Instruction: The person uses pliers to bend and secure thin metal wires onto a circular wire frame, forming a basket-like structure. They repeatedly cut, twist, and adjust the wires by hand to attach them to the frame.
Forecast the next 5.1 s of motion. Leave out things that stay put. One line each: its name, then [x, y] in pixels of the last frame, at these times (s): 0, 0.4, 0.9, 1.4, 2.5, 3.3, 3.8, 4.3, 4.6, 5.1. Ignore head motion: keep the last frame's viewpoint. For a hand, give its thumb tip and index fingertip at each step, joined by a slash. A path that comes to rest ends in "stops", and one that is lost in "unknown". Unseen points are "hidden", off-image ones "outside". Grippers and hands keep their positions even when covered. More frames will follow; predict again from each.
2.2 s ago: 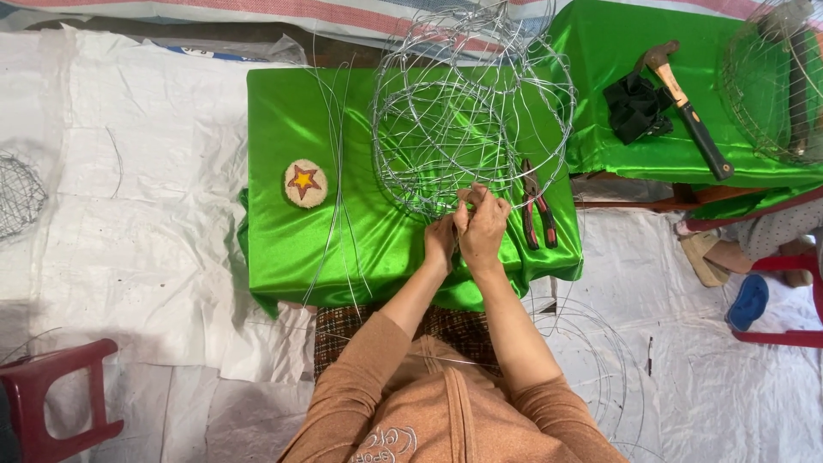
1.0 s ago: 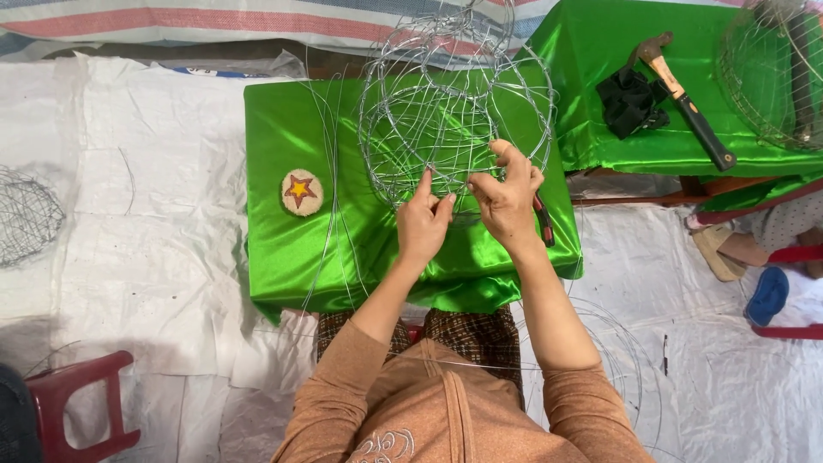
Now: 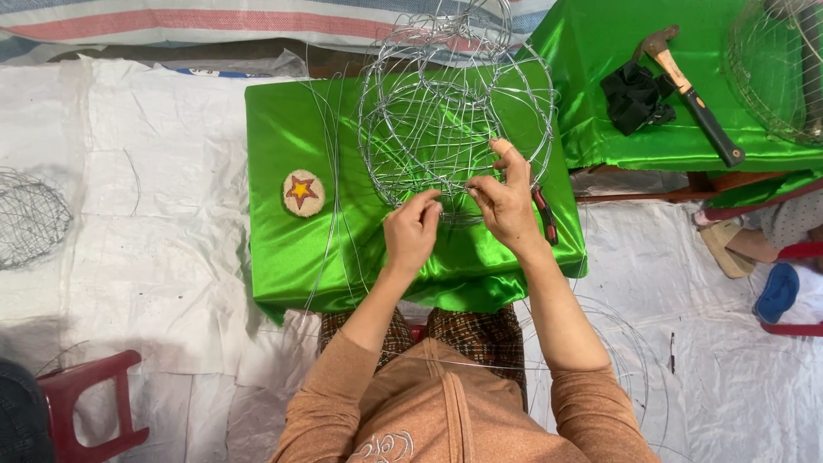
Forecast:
left hand: [439, 208]/[443, 192] [417, 206]/[425, 200] [436, 220]/[428, 199] [414, 215]/[408, 203] [408, 179]/[398, 146] [425, 220]/[406, 200] [403, 221]/[403, 195] [408, 219]/[421, 221] stops
right hand: [467, 184]/[469, 184] [468, 183]/[470, 184] [467, 183]/[470, 185] [460, 190]/[464, 193] [464, 185]/[474, 189] [468, 183]/[478, 187] [472, 179]/[480, 182] [478, 179]/[485, 180] stops

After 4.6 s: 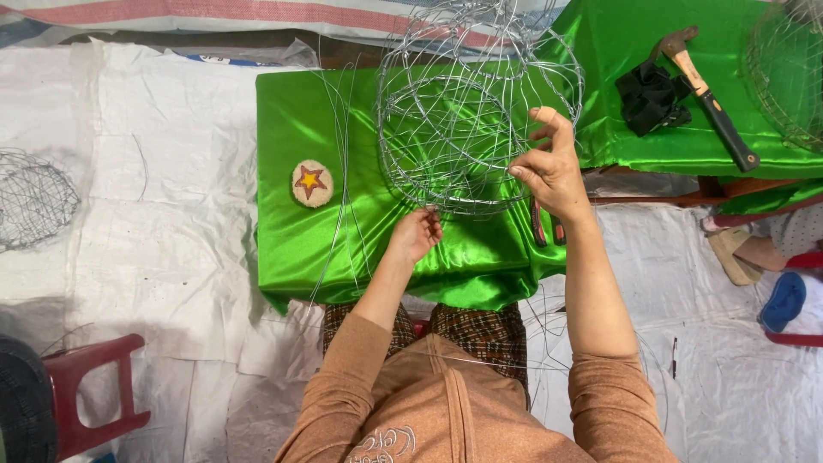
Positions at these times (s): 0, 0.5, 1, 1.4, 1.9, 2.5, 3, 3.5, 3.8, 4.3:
left hand: [429, 210]/[431, 211] [426, 209]/[430, 211] [426, 207]/[432, 207] [422, 220]/[418, 208] [428, 214]/[430, 213] [408, 214]/[410, 201] [430, 186]/[425, 152] [437, 186]/[431, 156] stops
right hand: [505, 165]/[511, 166] [500, 167]/[507, 167] [500, 166]/[504, 164] [561, 200]/[560, 199] [454, 266]/[453, 258] [515, 227]/[522, 221] [446, 168]/[456, 153] [462, 171]/[471, 148] [467, 132]/[494, 105] [462, 122]/[473, 88]

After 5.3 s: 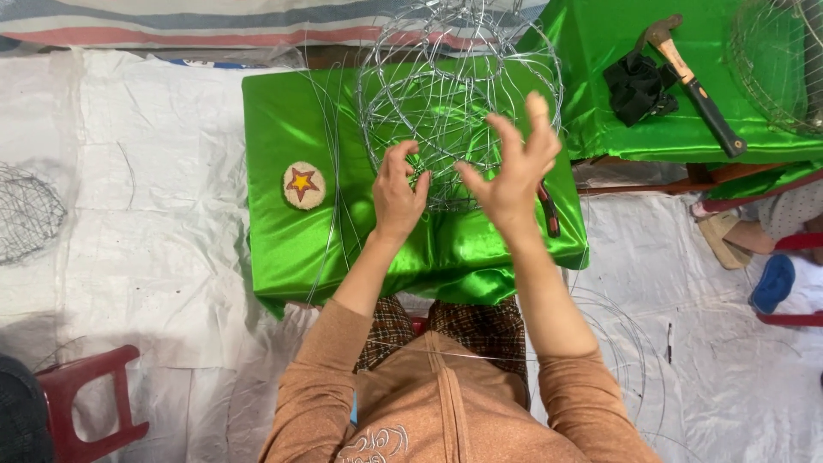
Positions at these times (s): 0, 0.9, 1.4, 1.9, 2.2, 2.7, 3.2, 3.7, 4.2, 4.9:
silver wire basket frame: [459, 100] [461, 100] [458, 101] [456, 112] [457, 121] [459, 119] [452, 120] [446, 116] [449, 118] [449, 127]
red and black pliers: [545, 201] [545, 201] [545, 201] [545, 201] [545, 201] [545, 201] [545, 201] [545, 201] [531, 205] [461, 312]
left hand: [423, 171]/[416, 142] [419, 137]/[406, 112] [427, 133]/[426, 103] [404, 201]/[390, 181] [421, 224]/[415, 212] [427, 214]/[425, 210] [430, 235]/[432, 226] [438, 225]/[441, 217] [421, 219]/[425, 220] [432, 219]/[431, 224]
right hand: [462, 152]/[488, 113] [467, 163]/[475, 121] [467, 156]/[470, 117] [490, 156]/[508, 135] [469, 243]/[475, 231] [461, 223]/[455, 221] [449, 234]/[448, 225] [503, 234]/[504, 226] [528, 227]/[535, 224] [471, 346]/[470, 341]

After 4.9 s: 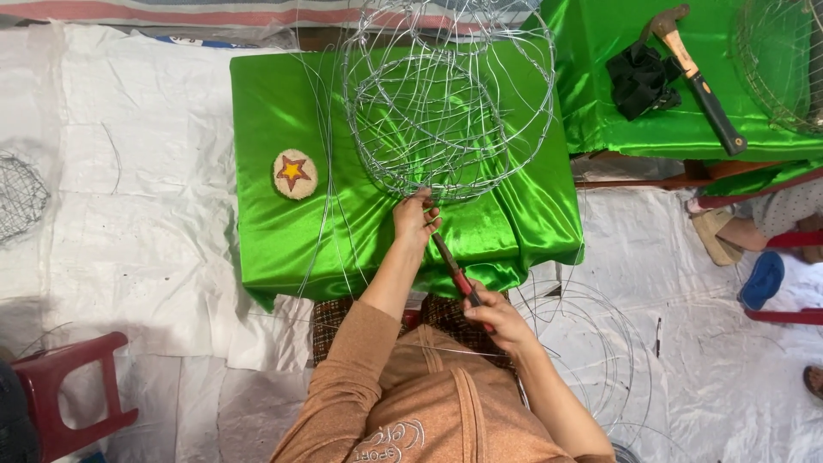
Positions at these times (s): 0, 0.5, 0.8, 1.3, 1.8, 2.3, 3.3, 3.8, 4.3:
silver wire basket frame: [447, 93] [449, 91] [449, 90] [450, 91] [448, 92] [448, 92] [474, 82] stops
red and black pliers: [457, 273] [463, 246] [463, 240] [459, 253] [396, 277] [387, 264] [431, 244] [496, 239] [528, 231]
left hand: [428, 192]/[426, 197] [429, 192]/[427, 197] [432, 192]/[433, 196] [426, 193]/[429, 197] [425, 194]/[428, 193] [432, 195]/[431, 193] [460, 186]/[460, 193] stops
right hand: [464, 316]/[463, 312] [468, 271]/[471, 271] [468, 269]/[469, 268] [463, 282]/[464, 281] [436, 287]/[436, 277] [434, 281]/[442, 271] [457, 285]/[461, 287] [480, 274]/[481, 276] [494, 266]/[491, 259]

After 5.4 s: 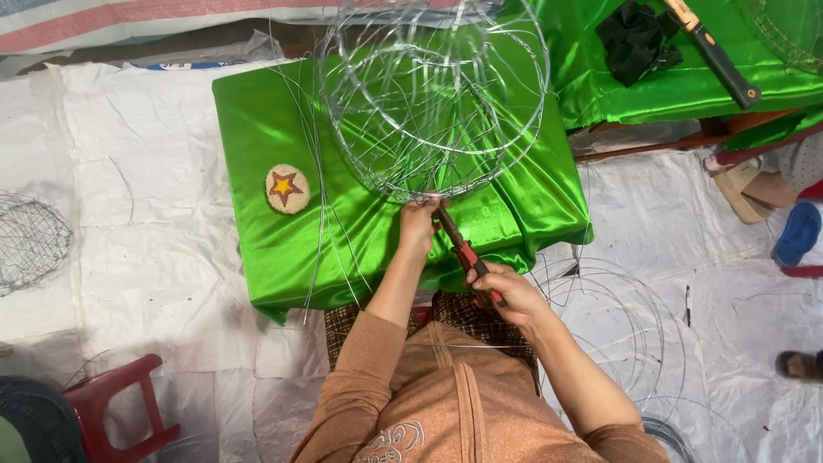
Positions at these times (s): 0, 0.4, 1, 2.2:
red and black pliers: [463, 251] [461, 251] [458, 249] [472, 230]
right hand: [474, 289]/[467, 280] [472, 287]/[465, 279] [470, 280]/[463, 275] [493, 252]/[486, 249]

